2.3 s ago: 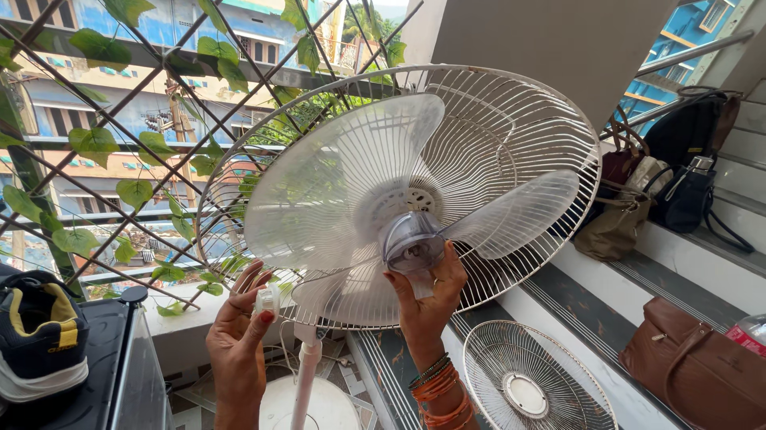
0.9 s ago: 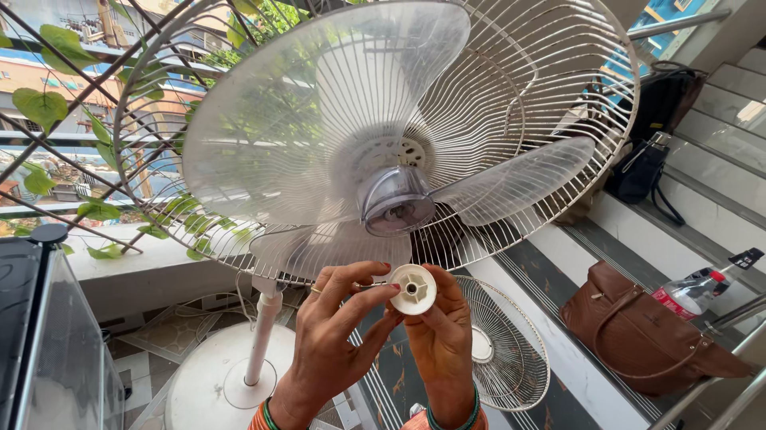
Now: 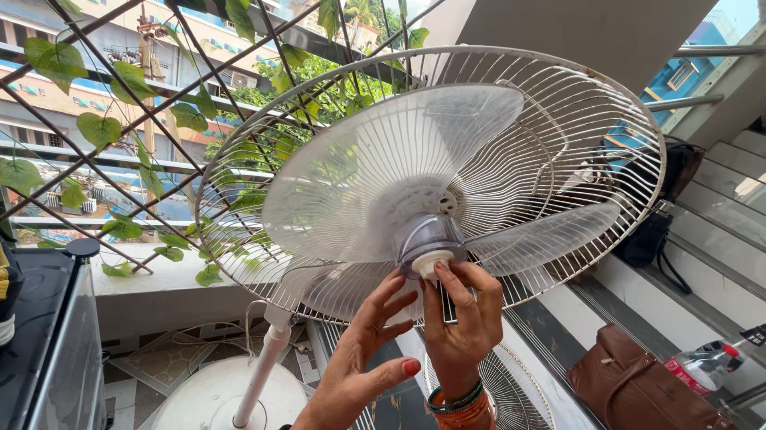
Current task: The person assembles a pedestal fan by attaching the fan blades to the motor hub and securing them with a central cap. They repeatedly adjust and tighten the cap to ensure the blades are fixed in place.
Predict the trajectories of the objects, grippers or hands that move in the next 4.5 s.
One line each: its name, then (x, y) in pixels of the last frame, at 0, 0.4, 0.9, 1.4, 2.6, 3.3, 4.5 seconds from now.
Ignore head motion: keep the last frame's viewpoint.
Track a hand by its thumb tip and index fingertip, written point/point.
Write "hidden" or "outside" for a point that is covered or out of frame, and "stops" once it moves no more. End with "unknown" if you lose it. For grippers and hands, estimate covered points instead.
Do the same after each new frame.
white plastic blade cap: (432, 264) (429, 259) (431, 262) (432, 265) (434, 337) (427, 261) (426, 262)
left hand: (413, 361)/(398, 280) (409, 364)/(396, 278) (407, 363)/(395, 280) (402, 365)/(397, 282) (428, 354)/(425, 349) (402, 368)/(400, 289) (394, 368)/(391, 281)
right hand: (423, 279)/(439, 264) (421, 275)/(436, 260) (420, 276)/(443, 263) (404, 282)/(447, 287) (460, 343)/(448, 311) (417, 277)/(434, 263) (419, 277)/(436, 270)

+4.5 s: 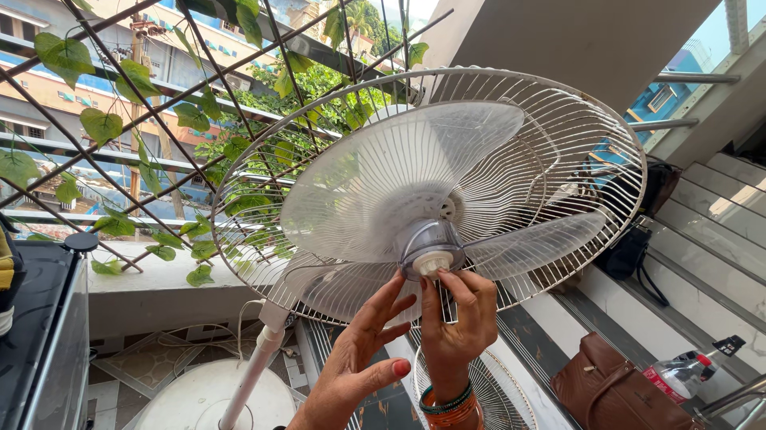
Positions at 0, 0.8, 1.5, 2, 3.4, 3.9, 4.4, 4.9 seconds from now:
white plastic blade cap: (432, 263) (434, 264) (425, 291) (417, 324) (435, 256) stops
left hand: (402, 359)/(396, 279) (402, 360)/(397, 279) (398, 351)/(392, 278) (421, 355)/(406, 344) (404, 348)/(399, 279) stops
right hand: (424, 277)/(442, 271) (427, 281)/(432, 267) (415, 289)/(437, 294) (425, 349)/(458, 342) (422, 272)/(434, 262) (428, 273)/(447, 266) (421, 274)/(431, 261) (436, 272)/(432, 265)

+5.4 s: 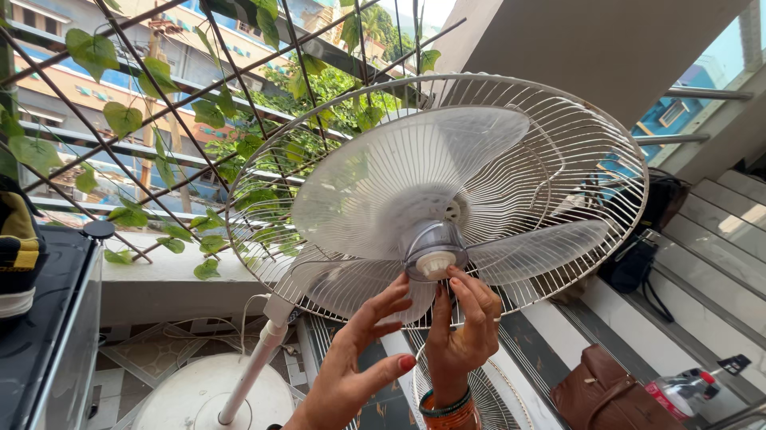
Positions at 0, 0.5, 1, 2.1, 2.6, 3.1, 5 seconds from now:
white plastic blade cap: (436, 264) (424, 267) (423, 285) (394, 270) (391, 270) (387, 273) outside
left hand: (409, 361)/(403, 290) (434, 304)/(459, 277) (461, 301)/(460, 299) (440, 292)/(434, 278) (428, 289)/(436, 276) (426, 294)/(435, 275) outside
right hand: (441, 286)/(453, 282) (451, 312)/(477, 291) (517, 330)/(543, 317) (505, 347)/(523, 317) (504, 349)/(521, 316) (501, 350)/(517, 317) unknown

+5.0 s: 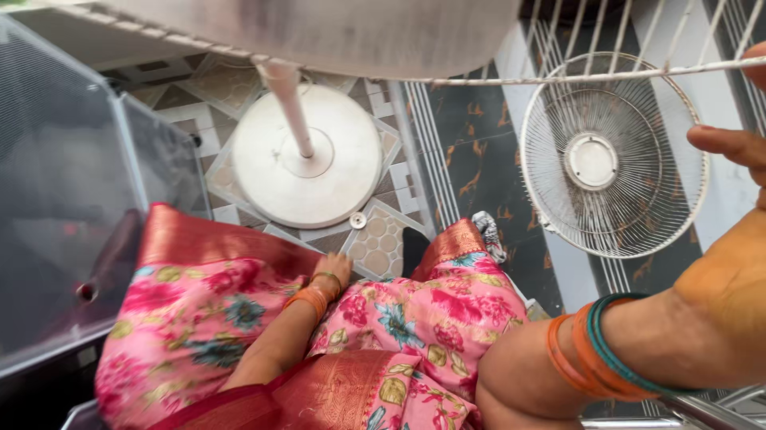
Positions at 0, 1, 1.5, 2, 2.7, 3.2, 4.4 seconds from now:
white plastic blade cap: (358, 220) (360, 243) (368, 239) (408, 218) (500, 125) outside hidden
left hand: (347, 267)/(347, 262) (357, 253)/(364, 241) (372, 267)/(365, 245) (404, 248)/(390, 209) unknown

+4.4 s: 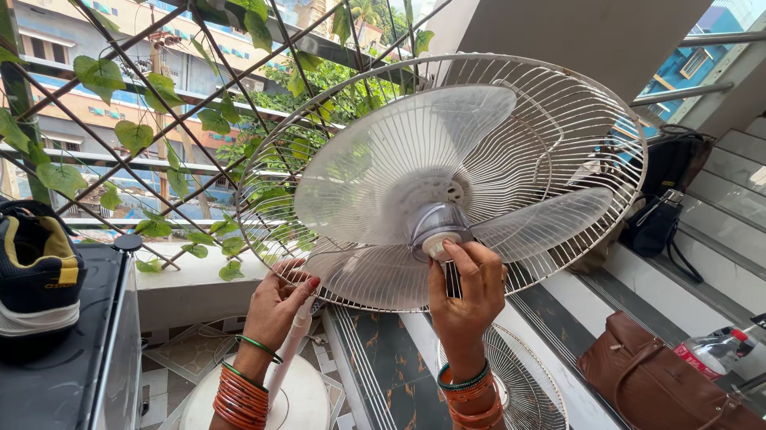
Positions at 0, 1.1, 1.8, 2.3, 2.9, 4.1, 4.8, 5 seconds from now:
white plastic blade cap: (440, 246) (441, 248) (456, 278) (432, 317) (438, 320) (460, 270) stops
left hand: (314, 282)/(304, 265) (316, 283)/(304, 266) (317, 283)/(304, 266) (377, 343)/(374, 316) (436, 342)/(437, 313) (457, 280)/(460, 267) (451, 283)/(470, 262) (458, 280)/(456, 266)
right hand: (434, 259)/(448, 246) (424, 261)/(458, 249) (425, 266)/(459, 253) (424, 321)/(442, 312) (439, 340)/(449, 316) (508, 314)/(507, 289) stops

